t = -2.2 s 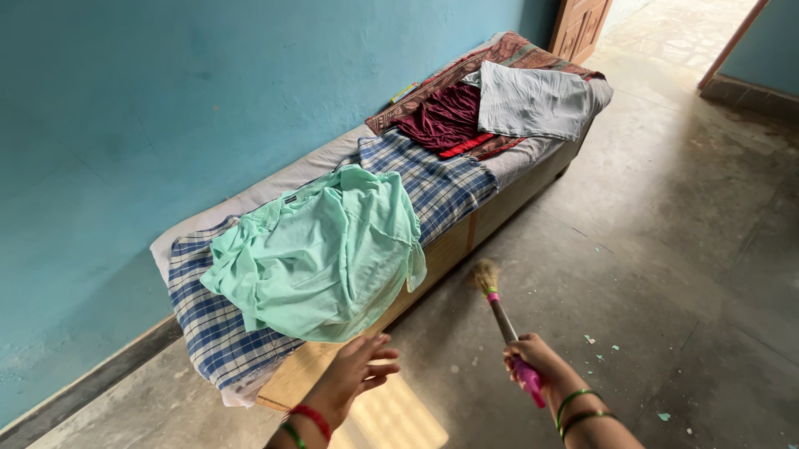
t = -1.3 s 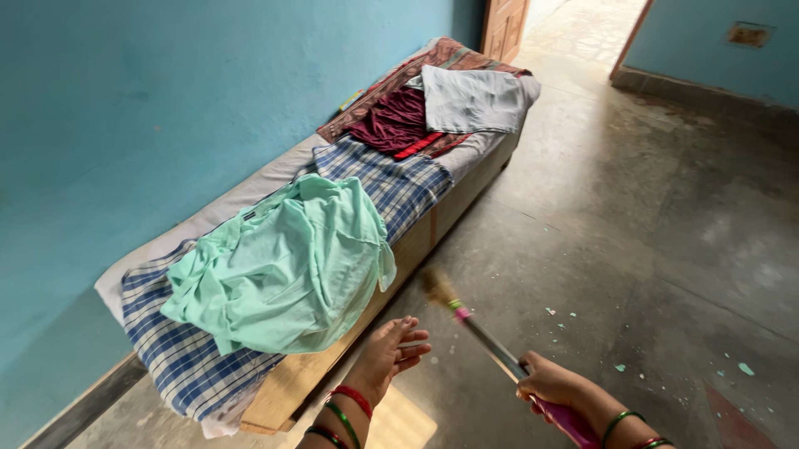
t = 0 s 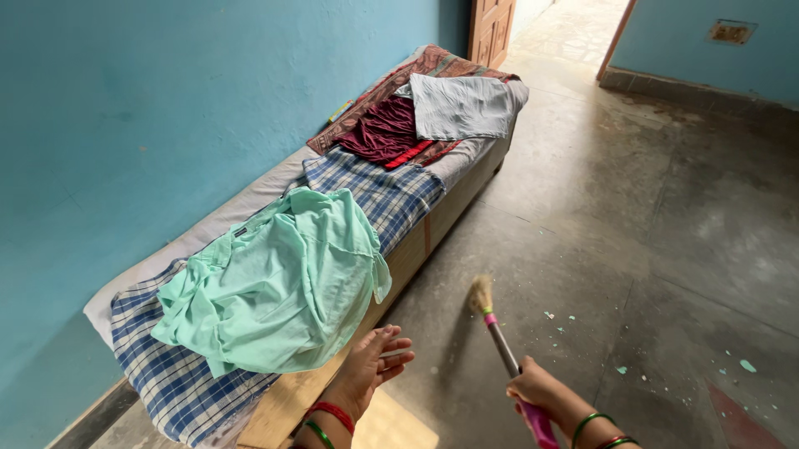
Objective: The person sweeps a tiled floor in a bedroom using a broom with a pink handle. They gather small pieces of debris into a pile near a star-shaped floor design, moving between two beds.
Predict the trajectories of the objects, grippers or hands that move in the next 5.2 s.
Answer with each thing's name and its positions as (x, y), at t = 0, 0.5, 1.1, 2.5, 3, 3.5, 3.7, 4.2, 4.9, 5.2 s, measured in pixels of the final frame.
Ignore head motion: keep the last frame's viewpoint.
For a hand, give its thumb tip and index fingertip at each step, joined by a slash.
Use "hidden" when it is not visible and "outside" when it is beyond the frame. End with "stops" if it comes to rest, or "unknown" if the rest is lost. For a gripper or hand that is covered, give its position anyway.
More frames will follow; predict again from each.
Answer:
broom with pink handle: (506, 354) (481, 349) (509, 380) outside outside outside outside outside outside outside
left hand: (388, 325)/(399, 332) (369, 330)/(381, 335) (437, 318)/(449, 329) (540, 346)/(548, 354) (570, 370)/(578, 377) (593, 374)/(597, 386) (607, 357)/(614, 370) (537, 293)/(544, 308) stops
right hand: (511, 391)/(518, 377) (495, 373)/(497, 368) (544, 419)/(540, 395) outside outside outside outside outside outside outside

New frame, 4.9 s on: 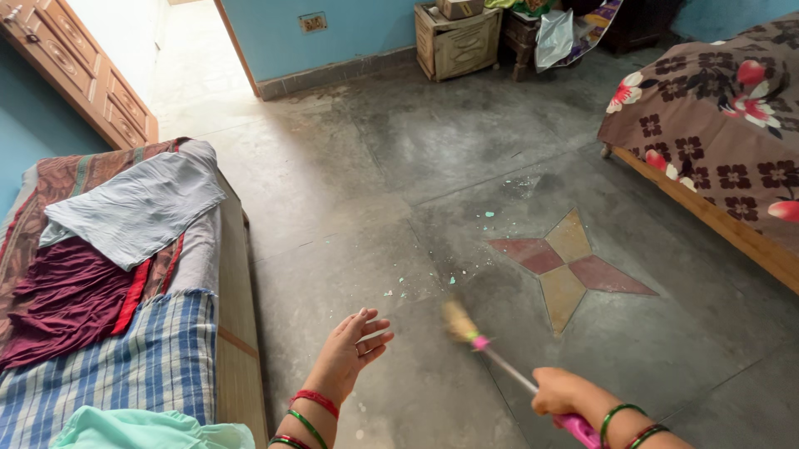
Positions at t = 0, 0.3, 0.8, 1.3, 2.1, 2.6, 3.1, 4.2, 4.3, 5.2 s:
broom with pink handle: (514, 373) (504, 363) (481, 387) (534, 330) (531, 339) (484, 344) (509, 347) (463, 342) (458, 336) (439, 340)
small mint-green debris flake: (452, 279) (452, 279) (452, 279) (452, 279) (452, 279) (393, 258) (328, 235) stops
left hand: (362, 312)/(376, 314) (362, 314)/(376, 316) (363, 315)/(377, 316) (356, 316)/(371, 317) (361, 304)/(376, 306) (362, 301)/(376, 303) (353, 309)/(367, 312) (332, 306)/(349, 308) (335, 303)/(350, 304) (294, 330)/(310, 325)
right hand: (543, 408)/(543, 397) (541, 402)/(542, 391) (524, 424)/(519, 411) (509, 354)/(510, 357) (530, 366)/(534, 366) (505, 377)/(511, 358) (516, 379)/(522, 369) (485, 367)/(484, 360) (487, 368)/(486, 352) (501, 364)/(492, 349)

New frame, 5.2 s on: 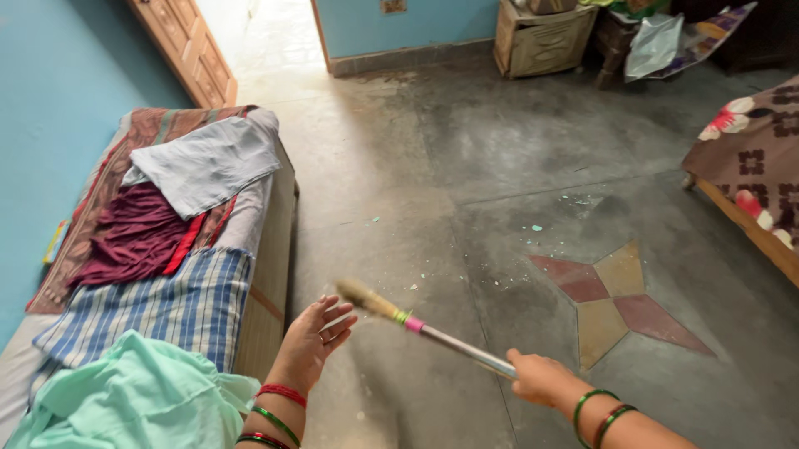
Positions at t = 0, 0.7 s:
broom with pink handle: (459, 347) (507, 348)
left hand: (320, 302)/(336, 300) (345, 310)/(358, 311)
right hand: (519, 389)/(513, 371) (564, 387)/(559, 368)

